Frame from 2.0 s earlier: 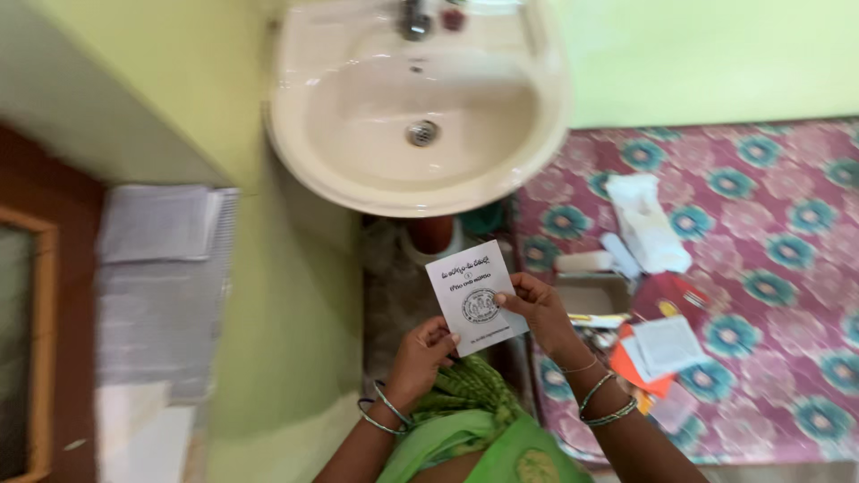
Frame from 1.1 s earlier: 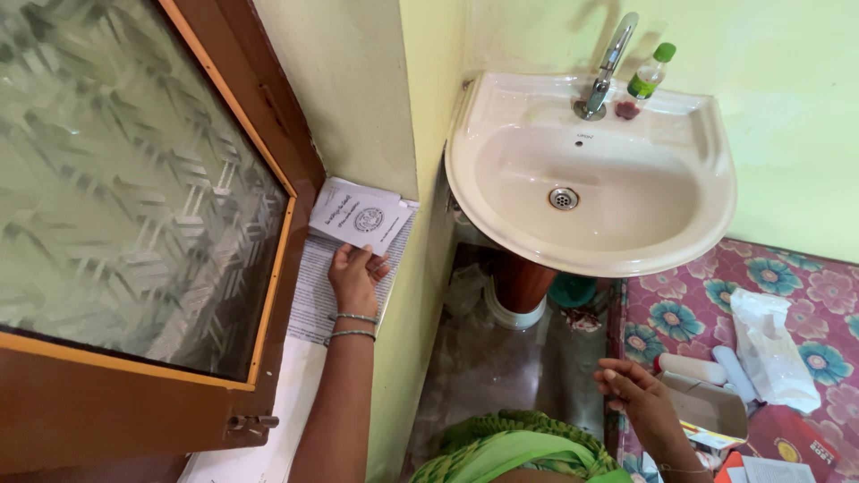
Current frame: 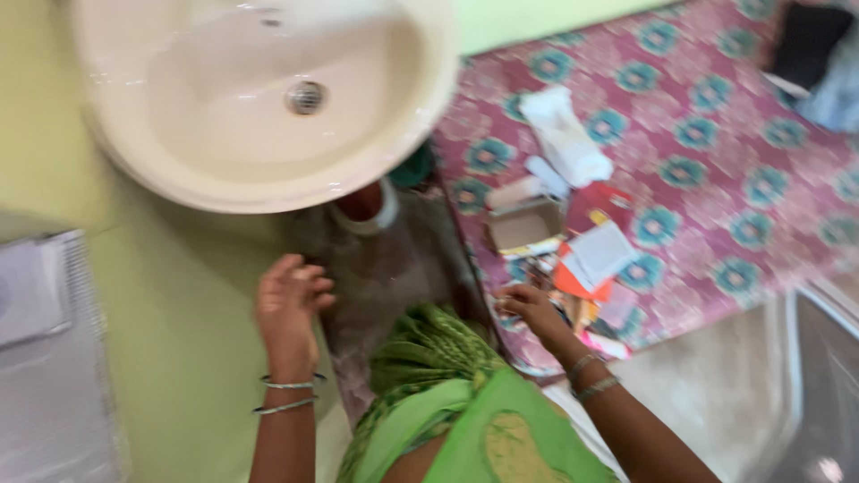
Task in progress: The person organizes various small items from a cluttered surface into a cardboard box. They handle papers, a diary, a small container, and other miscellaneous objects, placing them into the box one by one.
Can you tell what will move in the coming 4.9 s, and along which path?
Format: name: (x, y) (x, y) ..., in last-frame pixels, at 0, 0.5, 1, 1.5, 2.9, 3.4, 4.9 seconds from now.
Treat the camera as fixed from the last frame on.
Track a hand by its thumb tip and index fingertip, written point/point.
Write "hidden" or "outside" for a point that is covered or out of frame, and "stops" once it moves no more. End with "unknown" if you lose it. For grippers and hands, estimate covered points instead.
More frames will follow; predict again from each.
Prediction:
small printed paper leaflet: (603, 251) (603, 251) (597, 237) (620, 231) outside outside outside
left hand: (303, 275)/(294, 262) (512, 282)/(511, 277) (498, 261)/(495, 263) (498, 257)/(497, 257) (20, 360)/(10, 354) (4, 331)/outside (267, 272)/(239, 251)
right hand: (504, 300)/(497, 296) (569, 296)/(566, 292) (600, 252)/(627, 229) (635, 239)/(640, 240) (398, 268)/(393, 267) (459, 285)/(450, 281) (491, 306)/(484, 305)

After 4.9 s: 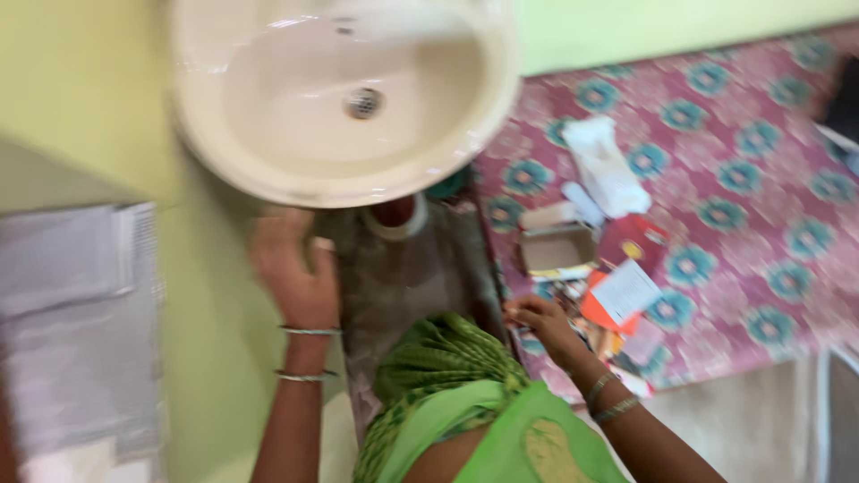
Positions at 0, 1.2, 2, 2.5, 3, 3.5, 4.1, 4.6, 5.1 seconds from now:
white booklet with round emblem: (625, 291) (620, 279) (611, 207) (382, 302) (96, 288) (48, 259) (35, 264) (41, 261) hidden
left hand: (323, 241)/(302, 217) (555, 285)/(546, 270) (528, 283)/(524, 275) (365, 323)/(353, 299) (122, 312)/(84, 307) (80, 281)/(47, 284) (122, 272)/(30, 275) (123, 275)/(52, 269) (551, 314)/(563, 285)
right hand: (515, 310)/(508, 309) (633, 280)/(655, 278) (631, 245)/(628, 228) (458, 302)/(440, 293) (464, 290)/(451, 280) (501, 305)/(490, 294) (500, 312)/(490, 303) (518, 325)/(506, 316) (573, 357)/(568, 349)

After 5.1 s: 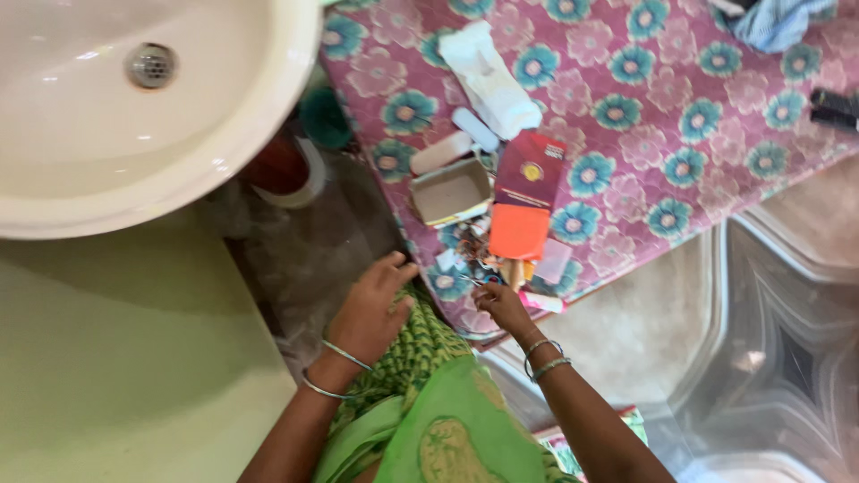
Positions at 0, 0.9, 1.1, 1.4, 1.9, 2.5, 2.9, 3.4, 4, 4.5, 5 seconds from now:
orange ribbed plastic lid: (518, 231) (523, 216) (528, 220) (535, 189) (304, 343) outside outside outside outside stops
left hand: (408, 298)/(413, 265) (421, 292)/(414, 268) (425, 292)/(419, 267) (442, 300)/(438, 283) (293, 343)/(296, 321) outside outside outside outside outside outside
right hand: (478, 303)/(473, 295) (530, 235)/(545, 229) (544, 235)/(549, 237) (557, 199)/(556, 195) (384, 339)/(357, 334) outside/(9, 443) outside outside outside (18, 300)/outside outside

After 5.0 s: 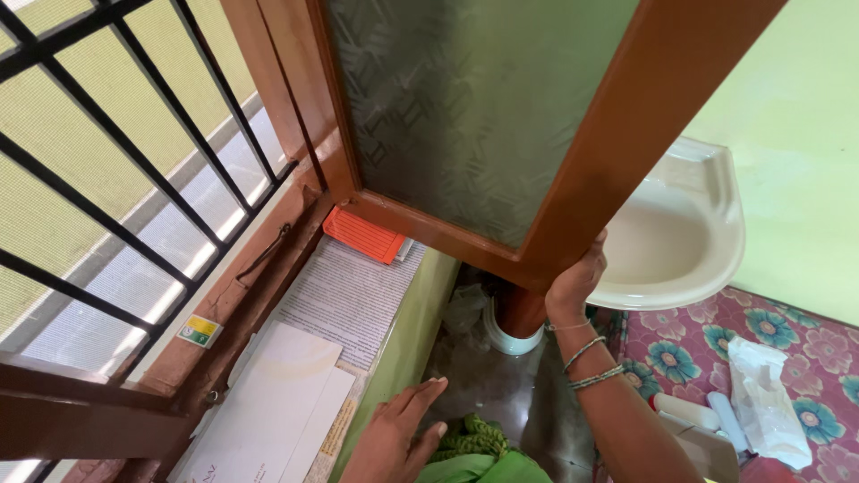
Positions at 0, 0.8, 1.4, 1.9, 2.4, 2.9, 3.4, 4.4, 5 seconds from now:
wooden window shutter with frosted glass: (483, 107) (463, 131) (449, 192) stops
open cardboard box: (698, 445) (698, 445) (698, 445) (698, 445) (698, 445) (671, 438) (565, 398) (177, 453) hidden
left hand: (442, 428)/(442, 379) (422, 443)/(424, 402) (487, 460)/(489, 424) outside/(605, 470) outside/(649, 479) outside/(567, 479) outside outside outside
right hand: (607, 234)/(574, 226) (607, 175)/(580, 166) (587, 246)/(568, 249) outside outside (648, 450)/(657, 446) (575, 449)/(572, 439) outside/(214, 446) outside

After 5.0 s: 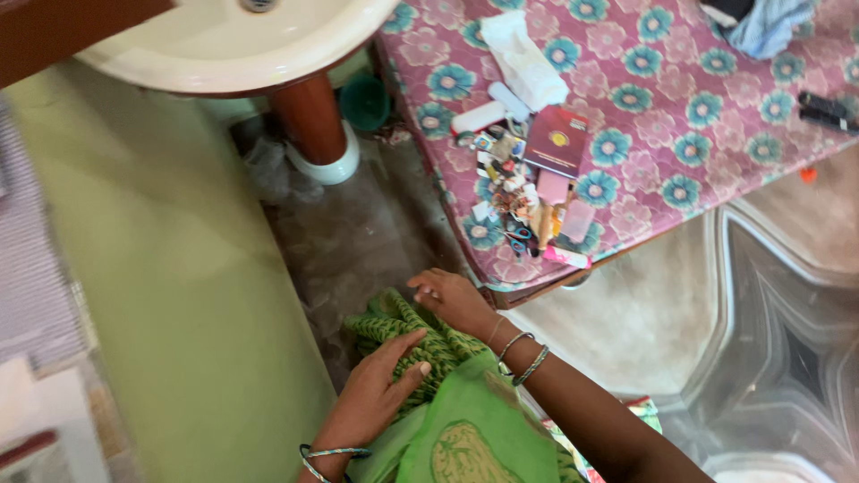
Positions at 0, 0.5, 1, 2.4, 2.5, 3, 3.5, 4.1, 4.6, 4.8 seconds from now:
red and purple 2021 diary: (556, 140) (556, 140) (556, 140) (409, 250) (377, 252) (225, 289) (99, 415) outside outside outside
left hand: (426, 367)/(421, 330) (498, 272)/(488, 252) (473, 257)/(456, 246) (387, 312)/(392, 305) (363, 334)/(369, 321) outside outside outside outside outside
right hand: (418, 298)/(413, 284) (526, 273)/(526, 269) (554, 181)/(562, 180) (444, 284)/(433, 283) (418, 301)/(402, 298) (281, 371)/(271, 361) outside outside outside (193, 479)/(208, 470)

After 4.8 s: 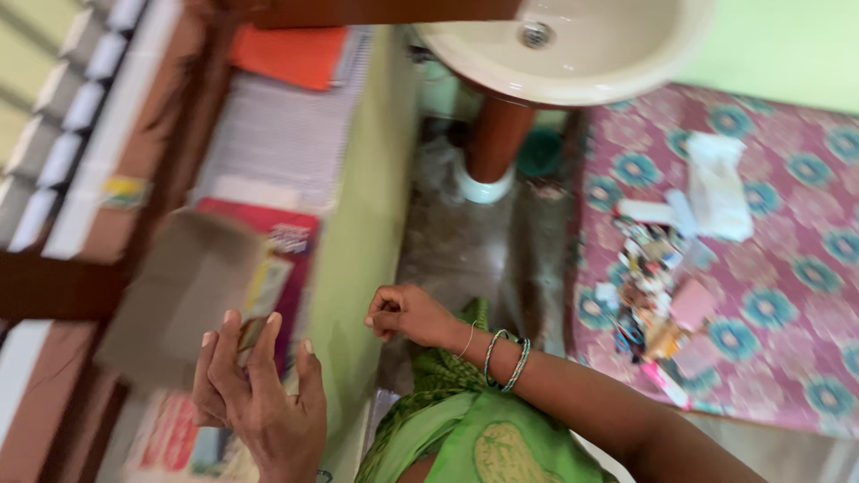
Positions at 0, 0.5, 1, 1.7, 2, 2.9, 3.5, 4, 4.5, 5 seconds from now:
open cardboard box: (188, 298) (188, 298) (188, 298) (188, 298) (188, 298) (188, 298) (197, 314) (277, 292) hidden hidden
small red container: (616, 271) (616, 271) (616, 271) (630, 282) (667, 286) (272, 295) (201, 267) hidden hidden hidden
left hand: (301, 347)/(274, 324) (583, 334)/(589, 291) (644, 320)/(651, 287) (623, 309)/(622, 284) (618, 312)/(616, 285) (473, 377)/(453, 344) (465, 374)/(447, 346) (524, 360)/(514, 332) (595, 306)/(583, 292) (587, 307)/(575, 295)
right hand: (366, 321)/(374, 323) (586, 352)/(584, 352) (638, 339)/(638, 341) (650, 267)/(659, 254) (692, 271)/(686, 262) (297, 330)/(261, 282) (271, 317)/(248, 319) (481, 292)/(471, 277) (657, 267)/(654, 265) (659, 260)/(664, 257)

